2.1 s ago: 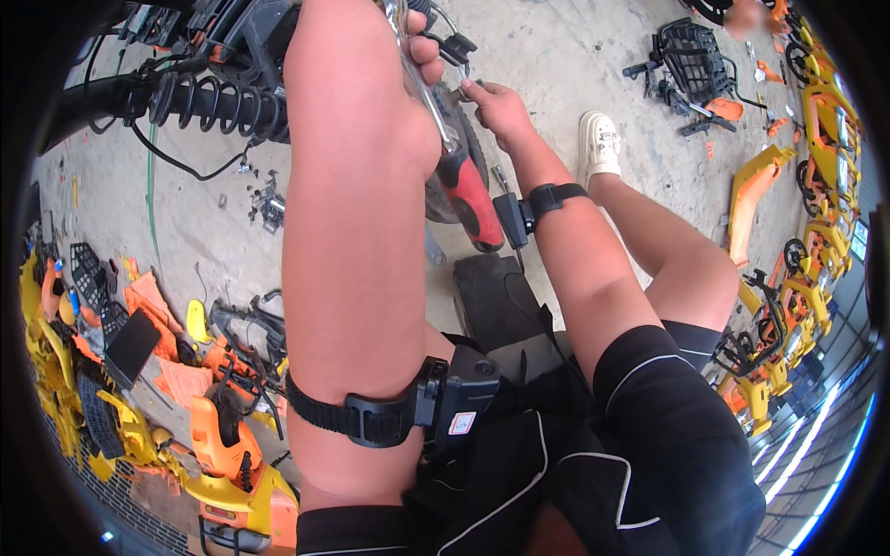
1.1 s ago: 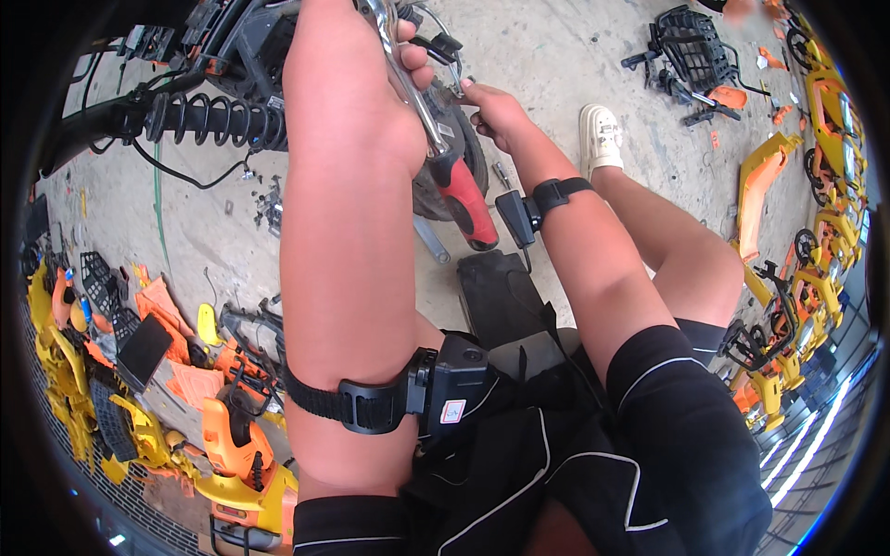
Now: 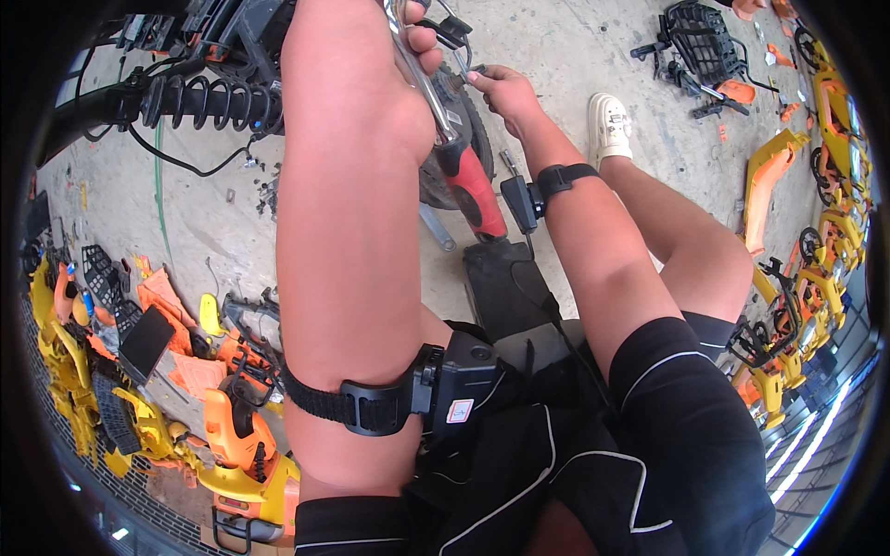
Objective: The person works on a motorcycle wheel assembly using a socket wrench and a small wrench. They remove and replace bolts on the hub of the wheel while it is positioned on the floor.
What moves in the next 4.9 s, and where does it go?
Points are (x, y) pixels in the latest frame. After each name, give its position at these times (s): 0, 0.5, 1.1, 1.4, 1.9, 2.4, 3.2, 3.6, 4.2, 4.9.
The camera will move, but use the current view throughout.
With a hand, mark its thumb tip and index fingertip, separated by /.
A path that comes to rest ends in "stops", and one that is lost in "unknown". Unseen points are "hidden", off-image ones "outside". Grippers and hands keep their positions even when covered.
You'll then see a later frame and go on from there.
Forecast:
red-handled ratchet socket wrench: (444, 131) (466, 127) (463, 134) (461, 135) (445, 143) (529, 208) (597, 201) (550, 170) (419, 236) (467, 215)
slotted rectangular metal plate: hidden hidden hidden hidden hidden (425, 176) (425, 176) (425, 176) (426, 176) (447, 131)
left hand: outside outside outside outside outside (653, 98)/(599, 101) (709, 185)/(679, 158) (671, 138)/(640, 106) (515, 125)/(460, 114) (576, 136)/(534, 122)
right hand: (470, 73)/(472, 83) (475, 76)/(469, 82) (473, 76)/(469, 79) (481, 79)/(476, 79) (503, 70)/(510, 59) (514, 63)/(514, 58) (555, 181)/(547, 180) (476, 221)/(482, 214) (443, 188)/(458, 177) (512, 189)/(518, 188)

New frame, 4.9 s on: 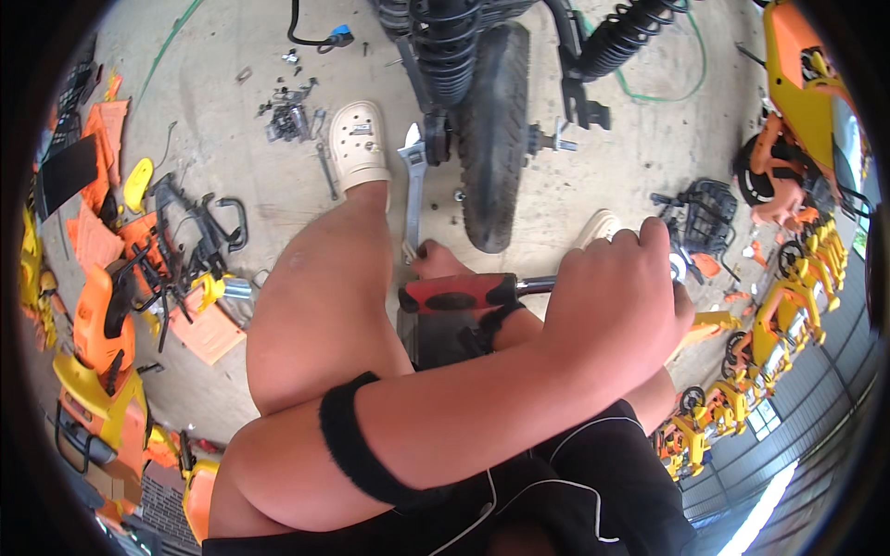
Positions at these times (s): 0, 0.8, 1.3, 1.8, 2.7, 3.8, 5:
red-handled ratchet socket wrench: (535, 285) (585, 302) (586, 292) stops
slotted rectangular metal plate: (500, 169) (599, 146) (584, 138) stops
left hand: (663, 289)/(646, 260) (688, 315)/(669, 289) (689, 307)/(669, 281) (693, 308)/(671, 281) (683, 305)/(664, 283) stops
right hand: (495, 241)/(499, 242) (596, 152)/(589, 145) (579, 140)/(571, 133) (576, 137)/(573, 131) (575, 138)/(568, 131) (579, 145)/(576, 138) (578, 146)/(574, 137)

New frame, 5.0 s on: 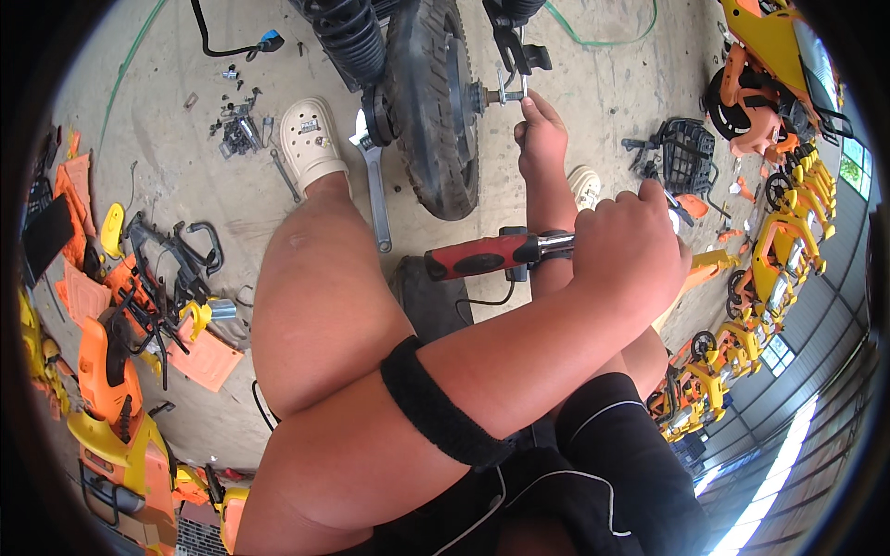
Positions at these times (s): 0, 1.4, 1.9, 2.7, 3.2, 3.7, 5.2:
red-handled ratchet socket wrench: (552, 243) (555, 238) (536, 235) (519, 163) (412, 167) (426, 186) (425, 191)
slotted rectangular metal plate: (524, 86) (524, 89) (505, 87) (499, 86) (495, 85) (493, 88) (505, 92)
left hand: (665, 238)/(640, 215) (667, 235)/(640, 212) (657, 230)/(622, 206) (572, 143)/(552, 124) (456, 133)/(434, 124) (420, 197)/(431, 180) (420, 201)/(434, 182)
right hand: (526, 99)/(523, 92) (525, 103)/(522, 99) (515, 88)/(512, 86) (495, 104)/(495, 97) (496, 97)/(493, 92) (493, 102)/(489, 97) (503, 109)/(502, 104)

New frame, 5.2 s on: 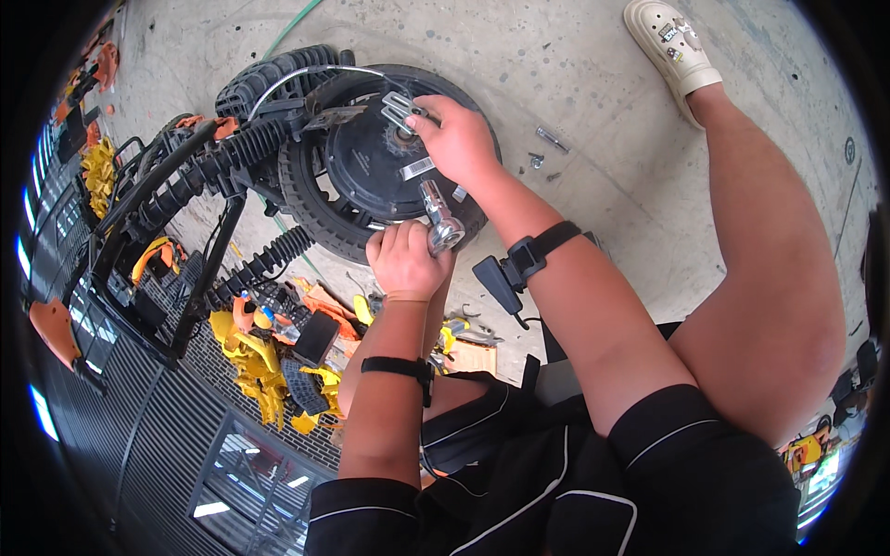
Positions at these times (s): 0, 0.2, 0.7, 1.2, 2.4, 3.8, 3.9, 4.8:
slotted rectangular metal plate: (399, 104) (399, 104) (398, 104) (399, 103) (402, 102) (401, 104) (398, 103) (419, 88)
right hand: (411, 119)/(419, 104) (411, 120)/(419, 102) (410, 120)/(417, 102) (410, 120)/(418, 103) (409, 119)/(422, 109) (411, 121)/(422, 106) (410, 120)/(422, 105) (427, 107)/(434, 107)

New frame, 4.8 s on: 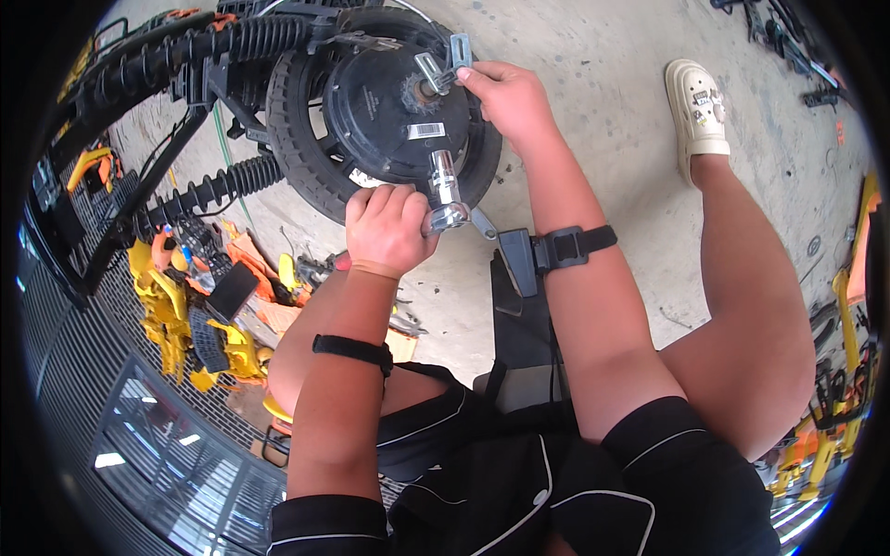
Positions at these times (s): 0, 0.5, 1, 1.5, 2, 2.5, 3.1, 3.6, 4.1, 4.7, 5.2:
slotted rectangular metal plate: (459, 51) (459, 56) (447, 61) (450, 59) (445, 61) (442, 61) (442, 66) (438, 53) stops
left hand: (428, 212)/(421, 207) (436, 215)/(427, 207) (442, 212)/(432, 207) (448, 208)/(434, 208) (446, 210)/(434, 207) (446, 213)/(434, 209) (454, 211)/(443, 202) stops
right hand: (462, 73)/(464, 76) (461, 77)/(462, 69) (470, 72)/(473, 63) (472, 71)/(482, 64) (465, 71)/(479, 60) (459, 78)/(472, 44) (457, 54)/(449, 44) (455, 49)/(451, 45) (459, 47)/(451, 42) (453, 52)/(446, 47) (454, 52)/(446, 45)

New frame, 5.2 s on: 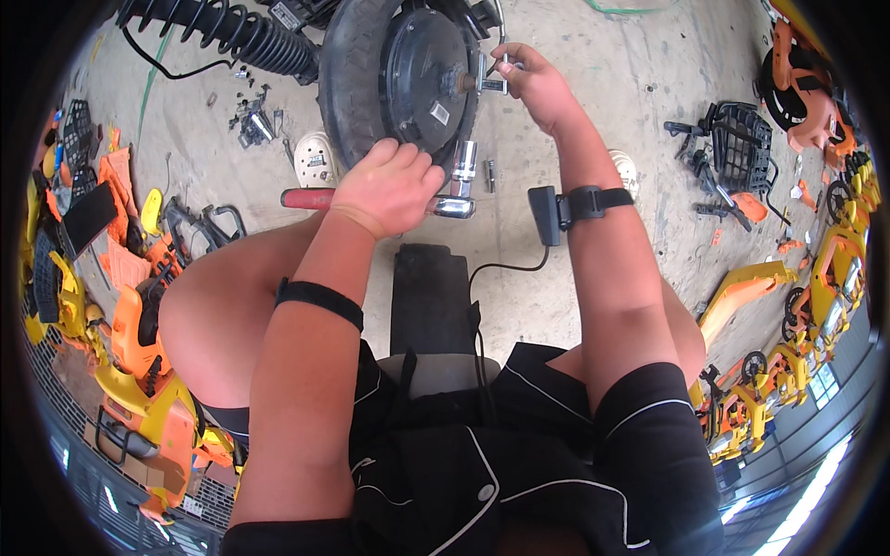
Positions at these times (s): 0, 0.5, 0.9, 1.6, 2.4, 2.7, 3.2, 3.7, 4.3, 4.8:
slotted rectangular metal plate: (506, 64) (512, 76) (530, 87) (503, 139) (511, 154) stops
small steel axle nut: (465, 179) (465, 179) (465, 179) (465, 179) (465, 179) (462, 177) (456, 175) (451, 172) (512, 89) (512, 82)
left hand: (429, 193)/(422, 184) (417, 200)/(418, 184) (402, 199)/(407, 184) (397, 193)/(407, 178) (397, 193)/(407, 177) (393, 193)/(404, 175) (398, 202)/(407, 182) (402, 199)/(411, 182) (414, 198)/(416, 180) (438, 183)/(431, 173)
right hand: (498, 66)/(490, 56) (502, 58)/(489, 53) (514, 54)/(500, 57) (507, 127)/(505, 130) (494, 138)/(488, 135) (461, 171)/(463, 168) (455, 180)/(450, 177) (449, 168)/(448, 175) (516, 88)/(507, 81) (510, 85)/(516, 77)

